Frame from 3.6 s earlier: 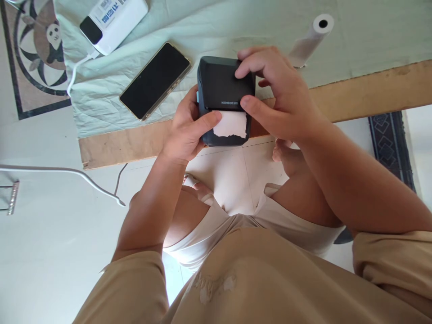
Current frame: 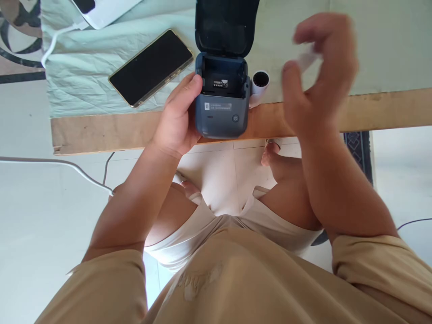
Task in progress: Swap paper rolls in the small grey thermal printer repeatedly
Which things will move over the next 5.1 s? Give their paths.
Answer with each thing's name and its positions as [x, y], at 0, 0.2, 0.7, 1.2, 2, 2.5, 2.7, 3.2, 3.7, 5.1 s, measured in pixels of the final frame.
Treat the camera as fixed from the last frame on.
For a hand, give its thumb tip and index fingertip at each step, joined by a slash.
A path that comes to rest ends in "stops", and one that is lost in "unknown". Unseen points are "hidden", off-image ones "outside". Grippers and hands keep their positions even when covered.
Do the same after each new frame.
paper roll with narrow core: [307, 59] [301, 63] [309, 52] [285, 65] [222, 99] [229, 107] [228, 107] [225, 130] [226, 127] [216, 125]
left hand: [206, 76]/[220, 75] [207, 76]/[220, 78] [207, 79]/[221, 76] [209, 83]/[215, 74] [207, 95]/[213, 73] [222, 125]/[215, 75] [221, 128]/[215, 77] [218, 99]/[216, 79] [220, 98]/[219, 84] unknown
right hand: [283, 79]/[281, 49] [287, 75]/[301, 31] [299, 75]/[314, 17] unknown

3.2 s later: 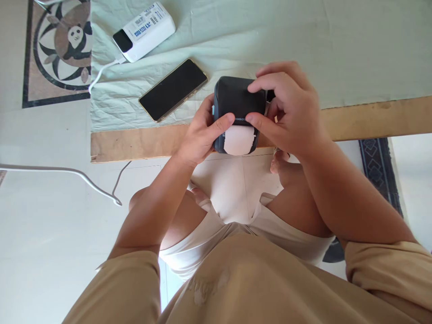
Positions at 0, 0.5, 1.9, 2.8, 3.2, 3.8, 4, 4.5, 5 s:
small grey thermal printer: [238, 113] [237, 113] [235, 110] [240, 117] [232, 105] [232, 106] [232, 106] [230, 106] [235, 108]
paper roll with wide black core: [267, 101] [267, 101] [267, 101] [267, 101] [267, 101] [267, 101] [281, 99] [283, 99] [311, 70]
paper roll with narrow core: [238, 140] [239, 138] [230, 137] [247, 116] [365, 51] [331, 72] stops
right hand: [250, 115]/[247, 98] [247, 115]/[245, 95] [243, 127]/[246, 108] [251, 125]/[244, 106] [359, 42]/[336, 44] [327, 90]/[324, 69] [286, 123]/[273, 109] [283, 110]/[275, 80] [283, 95]/[309, 80]

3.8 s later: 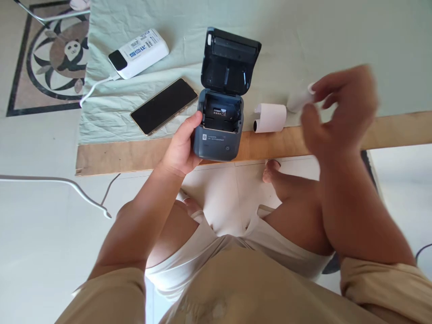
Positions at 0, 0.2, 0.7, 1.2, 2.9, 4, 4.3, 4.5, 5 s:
paper roll with wide black core: [270, 118] [264, 119] [263, 120] [277, 99] [223, 129] [214, 156] [216, 156] [216, 156] [215, 152]
left hand: [195, 109]/[218, 114] [196, 112]/[218, 115] [197, 108]/[218, 112] [201, 111]/[220, 119] [201, 117]/[213, 121] [205, 125]/[212, 123] [212, 129]/[214, 122] [207, 121]/[216, 120] [194, 113]/[208, 123]
right hand: [303, 110]/[298, 93] [271, 138]/[259, 125] [266, 127]/[256, 101] [264, 116]/[283, 104] [232, 137]/[231, 146] [222, 139]/[227, 100] [221, 140]/[228, 104] [222, 138]/[227, 102] [229, 138]/[229, 99]

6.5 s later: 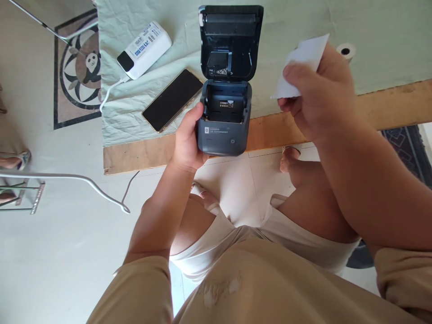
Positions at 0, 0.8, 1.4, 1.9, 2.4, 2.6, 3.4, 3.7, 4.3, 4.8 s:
paper roll with wide black core: [300, 67] [274, 95] stops
paper roll with narrow core: [345, 53] [345, 53] [333, 53] [349, 31] [286, 56] [242, 74] hidden [229, 114] [233, 120] [230, 135]
left hand: [196, 97]/[224, 101] [198, 101]/[219, 114] [199, 100]/[225, 105] [203, 101]/[225, 105] [204, 103]/[222, 105] [211, 104]/[223, 101] [211, 104]/[222, 101] [219, 113]/[223, 104] [227, 128]/[224, 104] [228, 130]/[221, 105]
right hand: [282, 68]/[289, 64] [321, 71]/[331, 32] [325, 75]/[365, 3] [332, 62]/[352, 9] unknown

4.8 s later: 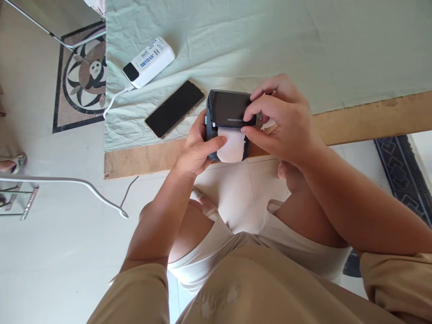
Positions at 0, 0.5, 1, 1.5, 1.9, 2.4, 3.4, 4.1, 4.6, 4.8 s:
small grey thermal printer: [229, 123] [229, 125] [230, 126] [230, 126] [230, 127] [231, 127] [232, 132] [231, 126] stops
paper roll with narrow core: [231, 145] [231, 147] [228, 151] [228, 151] [230, 150] [228, 151] [242, 132] [315, 82] [320, 84] [320, 84]
left hand: [228, 138]/[222, 115] [227, 138]/[222, 114] [223, 123]/[224, 109] [222, 122]/[223, 112] [205, 109]/[225, 114] [206, 108]/[225, 115] [221, 115]/[229, 119] [210, 110]/[226, 113] stops
right hand: [246, 127]/[246, 124] [241, 126]/[242, 119] [238, 130]/[236, 100] [239, 132]/[239, 103] [237, 133]/[237, 103] [235, 139]/[237, 105] [250, 145]/[240, 111] [312, 90]/[317, 67] [259, 112]/[259, 95] [266, 111]/[266, 79]

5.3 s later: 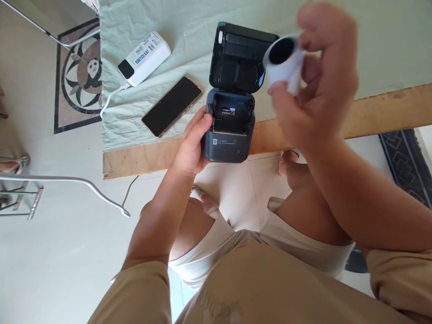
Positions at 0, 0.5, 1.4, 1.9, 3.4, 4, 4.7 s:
paper roll with wide black core: [283, 65] [231, 110] [230, 131] [231, 147] [229, 152] [229, 153] [234, 125]
left hand: [208, 109]/[222, 110] [210, 111]/[220, 111] [226, 128]/[224, 113] [226, 128]/[222, 111] [219, 123]/[223, 116] [199, 109]/[224, 114] [211, 107]/[226, 115]
right hand: [272, 92]/[277, 44] [242, 119]/[241, 118] [274, 81]/[286, 27] [246, 129]/[239, 113] [234, 135]/[233, 94] [242, 132]/[236, 97] [255, 106]/[264, 88]

